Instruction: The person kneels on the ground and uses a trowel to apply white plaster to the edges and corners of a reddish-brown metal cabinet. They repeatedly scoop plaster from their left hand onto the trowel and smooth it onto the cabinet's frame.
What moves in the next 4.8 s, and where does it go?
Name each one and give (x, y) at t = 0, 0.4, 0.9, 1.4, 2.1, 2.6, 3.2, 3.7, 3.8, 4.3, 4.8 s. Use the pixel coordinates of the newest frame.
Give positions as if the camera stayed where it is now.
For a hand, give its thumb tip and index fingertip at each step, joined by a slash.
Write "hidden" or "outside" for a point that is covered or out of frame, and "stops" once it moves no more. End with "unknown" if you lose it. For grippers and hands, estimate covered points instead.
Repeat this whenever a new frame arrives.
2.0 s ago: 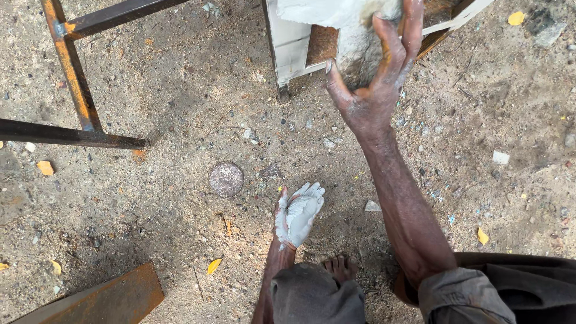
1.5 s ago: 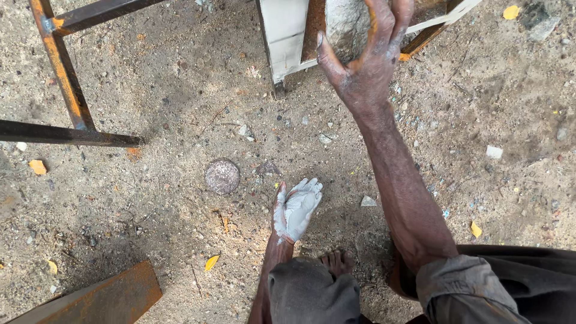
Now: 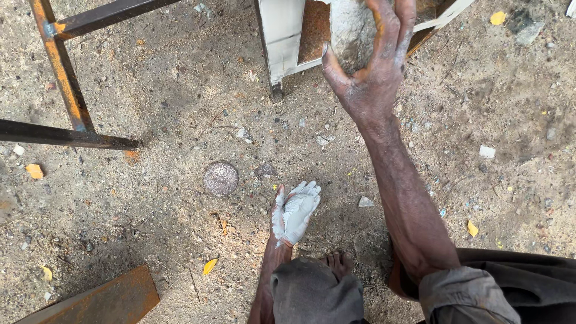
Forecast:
plaster-coated T-shaped trowel: (350, 20) (336, 23) (347, 20) (397, 46) (351, 144) (439, 5) (383, 124) (342, 144) (325, 171) (430, 46) outside
left hand: (279, 187)/(305, 181) (275, 189)/(301, 183) (281, 188)/(307, 182) (262, 169)/(288, 154) (233, 134)/(277, 100) (260, 164)/(292, 146) (240, 144)/(291, 111) (294, 115)/(316, 99) (300, 97)/(328, 101) (276, 130)/(305, 127) (275, 171)/(301, 166)
right hand: (332, 55)/(375, 13) (320, 56)/(358, 18) (326, 48)/(370, 4) (382, 99)/(420, 46) (365, 178)/(356, 141) (469, 58)/outside (407, 159)/(368, 132) (356, 183)/(353, 145) (343, 202)/(330, 163) (407, 104)/(445, 51) (368, 30)/outside

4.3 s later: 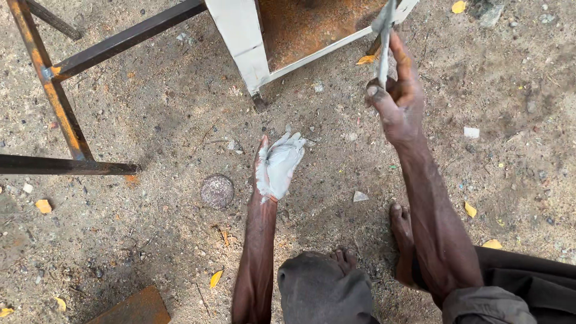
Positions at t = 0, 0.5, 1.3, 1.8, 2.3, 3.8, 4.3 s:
plaster-coated T-shaped trowel: (385, 38) (344, 1) outside (371, 5) outside (376, 89) (299, 166)
left hand: (262, 136)/(290, 131) (268, 177)/(292, 170) (278, 173)/(303, 168) (281, 166)/(307, 162) (279, 175)/(303, 170) (247, 126)/(281, 105) (238, 146)/(267, 111)
right hand: (375, 93)/(399, 40) (332, 34)/outside (344, 33)/outside (357, 43)/outside (350, 34)/outside (408, 109)/(369, 86) (330, 196)/(308, 160)

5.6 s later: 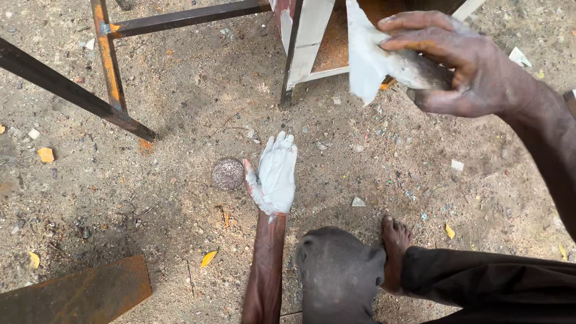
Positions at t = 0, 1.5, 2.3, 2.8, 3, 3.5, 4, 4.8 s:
plaster-coated T-shaped trowel: (380, 59) (425, 103) (424, 27) (437, 33) (437, 20) (431, 22) (427, 18) (424, 18)
left hand: (241, 160)/(274, 136) (306, 125)/(322, 133) (311, 129)/(329, 135) (312, 136)/(331, 144) (312, 134)/(331, 141) (313, 134)/(330, 144) (313, 135)/(328, 144) (314, 141)/(328, 147)
right hand: (413, 98)/(389, 50) (443, 126)/(420, 114) (404, 54)/(448, 20) (412, 62)/(455, 32) (416, 53)/(459, 20) (411, 49)/(455, 14) (405, 53)/(446, 19) (401, 54)/(443, 20)

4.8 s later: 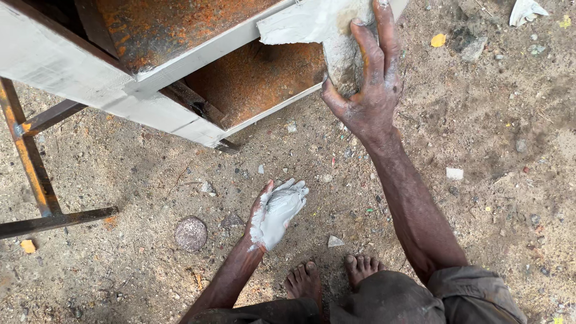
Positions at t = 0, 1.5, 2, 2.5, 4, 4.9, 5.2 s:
plaster-coated T-shaped trowel: (339, 31) (364, 58) (296, 181) (338, 126) (369, 167) (291, 232) (287, 216)
left hand: (268, 185)/(291, 183) (258, 165)/(281, 156) (243, 162)/(286, 133) (225, 174)/(264, 149) (236, 169)/(280, 148) (183, 206)/(209, 171) (192, 211)/(236, 183)
right hand: (331, 77)/(359, 35) (358, 113)/(380, 56) (329, 216)/(316, 168) (349, 164)/(341, 117) (386, 186)/(368, 161) (329, 214)/(290, 238) (323, 204)/(287, 225)

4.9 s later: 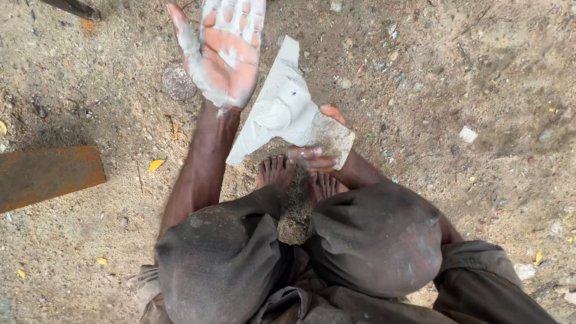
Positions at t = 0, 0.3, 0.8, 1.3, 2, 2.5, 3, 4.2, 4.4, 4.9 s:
plaster-coated T-shaped trowel: (292, 112) (295, 95) (250, 88) (303, 75) (340, 111) (314, 101) (315, 39) (324, 40) (325, 40) (316, 38)
left hand: (184, 26)/outside (194, 38)/(252, 35) (214, 65)/(262, 51) (149, 68)/(194, 35) (235, 60)/(286, 57) (219, 48)/(269, 53) (211, 105)/(249, 105) (214, 125)/(252, 125) (216, 124)/(253, 124) (218, 121)/(254, 121)
right hand: (339, 111)/(289, 118) (338, 99)/(290, 104) (276, 134)/(257, 91) (309, 108)/(300, 63) (337, 139)/(349, 106) (319, 121)/(315, 98) (306, 53)/(332, 29) unknown

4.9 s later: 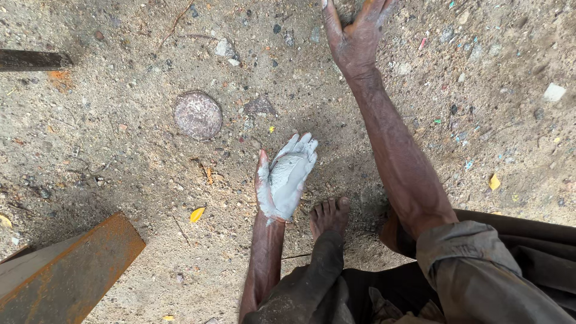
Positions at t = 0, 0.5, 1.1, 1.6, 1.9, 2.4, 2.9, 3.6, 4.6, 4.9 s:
plaster-coated T-shaped trowel: (347, 9) (355, 11) (337, 6) (352, 7) (344, 14) (358, 17) (341, 16) (358, 15) (320, 113) (348, 84)
left hand: (258, 148)/(297, 134) (262, 145)/(301, 131) (262, 147)/(302, 133) (269, 143)/(308, 131) (263, 143)/(301, 131) (269, 140)/(308, 130) (266, 143)/(305, 131) (267, 141)/(306, 130) (255, 85)/(312, 47) (208, 89)/(262, 49)
right hand: (328, 6)/outside (335, 18)/outside (318, 8)/outside (332, 15)/outside (331, 23)/outside (342, 22)/outside (338, 32)/outside (342, 15)/outside (352, 159)/(349, 115) (357, 127)/(354, 87)

